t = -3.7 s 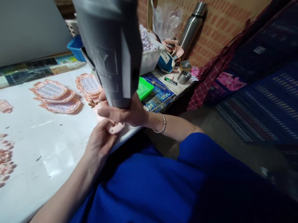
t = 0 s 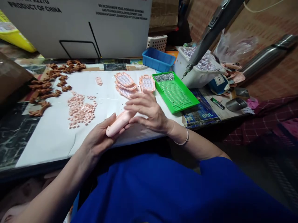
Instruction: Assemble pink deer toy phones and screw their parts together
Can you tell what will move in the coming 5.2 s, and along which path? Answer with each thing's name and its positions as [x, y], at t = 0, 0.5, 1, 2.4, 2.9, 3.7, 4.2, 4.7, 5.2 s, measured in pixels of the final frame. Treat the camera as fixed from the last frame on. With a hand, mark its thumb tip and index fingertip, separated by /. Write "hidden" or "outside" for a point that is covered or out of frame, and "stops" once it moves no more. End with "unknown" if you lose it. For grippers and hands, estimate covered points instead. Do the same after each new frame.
assembled pink deer toy phone: [120, 123] [66, 173] outside hidden hidden hidden hidden hidden hidden
pink phone back shell: hidden hidden hidden hidden hidden outside [129, 116] [134, 114] [135, 118]
green and brown circuit board: hidden hidden hidden hidden hidden outside [119, 122] [132, 135] [135, 135]
left hand: [114, 116]/[124, 112] [72, 161]/[80, 152] [8, 220]/[17, 213] unknown
right hand: [129, 118]/[122, 108] [118, 136]/[111, 125] [121, 129]/[117, 128] [122, 128]/[119, 130] [122, 128]/[118, 131] [106, 114]/[92, 108] [132, 121]/[127, 118] [153, 121]/[148, 120] [151, 131]/[149, 129]

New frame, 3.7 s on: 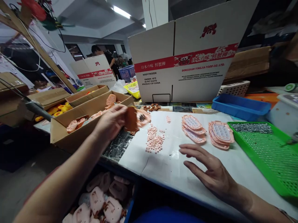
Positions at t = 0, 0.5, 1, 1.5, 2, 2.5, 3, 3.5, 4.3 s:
pink phone back shell: [142, 118] [203, 169] [210, 169] [212, 175] [212, 175] [212, 175] [212, 175] [212, 175] [207, 172]
green and brown circuit board: [131, 119] [194, 171] [204, 193] [208, 197] [186, 174] [185, 166] [188, 161] [181, 157] [187, 159]
left hand: [132, 107]/[128, 109] [200, 159]/[187, 157] [212, 180]/[197, 172] [215, 190]/[199, 179] [191, 172]/[190, 161] [185, 177]/[178, 155] [189, 164]/[184, 170] [185, 160]/[177, 156] [194, 162]/[185, 159]
right hand: [186, 159]/[178, 151] [203, 174]/[197, 167] [239, 193]/[228, 186] [233, 206]/[227, 199] [218, 182]/[216, 181] [203, 186]/[204, 185] [212, 173]/[209, 171] [198, 167]/[196, 165] [202, 165]/[195, 158]

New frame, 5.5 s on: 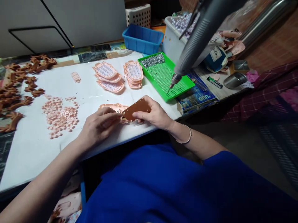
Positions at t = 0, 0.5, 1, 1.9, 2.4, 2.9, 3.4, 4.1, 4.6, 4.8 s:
green and brown circuit board: [136, 110] [135, 109] [128, 105] [134, 104] [136, 113] [130, 107] [123, 104] [115, 104] stops
right hand: [131, 115]/[137, 108] [134, 110]/[138, 108] [125, 101]/[129, 99] [138, 106]/[133, 90] [140, 110]/[138, 113] [130, 106]/[123, 112] [125, 102]/[120, 91] [115, 98]/[105, 100] [113, 100]/[107, 104] [114, 101]/[102, 95]

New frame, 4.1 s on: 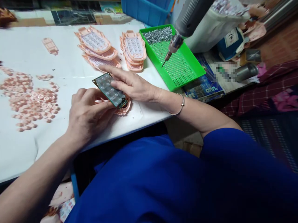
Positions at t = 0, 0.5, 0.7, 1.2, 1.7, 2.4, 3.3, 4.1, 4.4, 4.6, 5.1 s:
left hand: [117, 108]/[118, 105] [115, 108]/[118, 107] [114, 108]/[119, 107] [115, 108]/[118, 107] [114, 108]/[117, 105] [115, 108]/[117, 108] [116, 110]/[111, 98] [115, 110]/[118, 111] [114, 112]/[119, 109] [113, 115]/[119, 110] [114, 115]/[122, 110]
right hand: [110, 81]/[95, 83] [107, 83]/[98, 89] [108, 85]/[91, 76] [109, 87]/[93, 79] [111, 80]/[122, 96] [117, 71]/[117, 92] [126, 76]/[97, 88] [125, 79]/[108, 100] [122, 79]/[112, 103] [118, 79]/[113, 103] [121, 77]/[111, 99]

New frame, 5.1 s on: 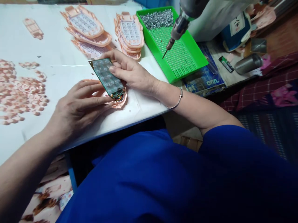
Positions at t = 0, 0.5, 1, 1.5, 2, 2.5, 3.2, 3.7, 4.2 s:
green and brown circuit board: [107, 77] [107, 78] [105, 79] [105, 81] [103, 82] [103, 83] [103, 84] [105, 81] [105, 81]
right hand: [116, 65]/[107, 91] [114, 67]/[98, 89] [112, 71]/[107, 102] [128, 60]/[114, 94] [128, 60]/[86, 60] [115, 62]/[86, 61] [106, 69]/[91, 67] [105, 71]/[92, 67] [104, 61]/[102, 81]

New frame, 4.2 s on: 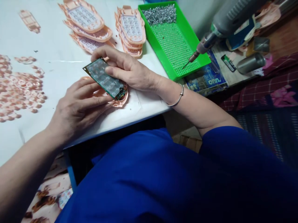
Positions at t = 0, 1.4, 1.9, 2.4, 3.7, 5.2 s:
gray electric screwdriver: [228, 19] [228, 19] [228, 19] [228, 19] [228, 19] outside
pink phone back shell: [111, 96] hidden [102, 104] [99, 103] [101, 102] [135, 95]
green and brown circuit board: [105, 78] [108, 99] [106, 100] [104, 99] [105, 100] [133, 93]
right hand: [105, 56]/[102, 78] [97, 93]/[95, 90] [103, 112]/[95, 95] [100, 114]/[102, 100] [102, 110]/[103, 103] outside

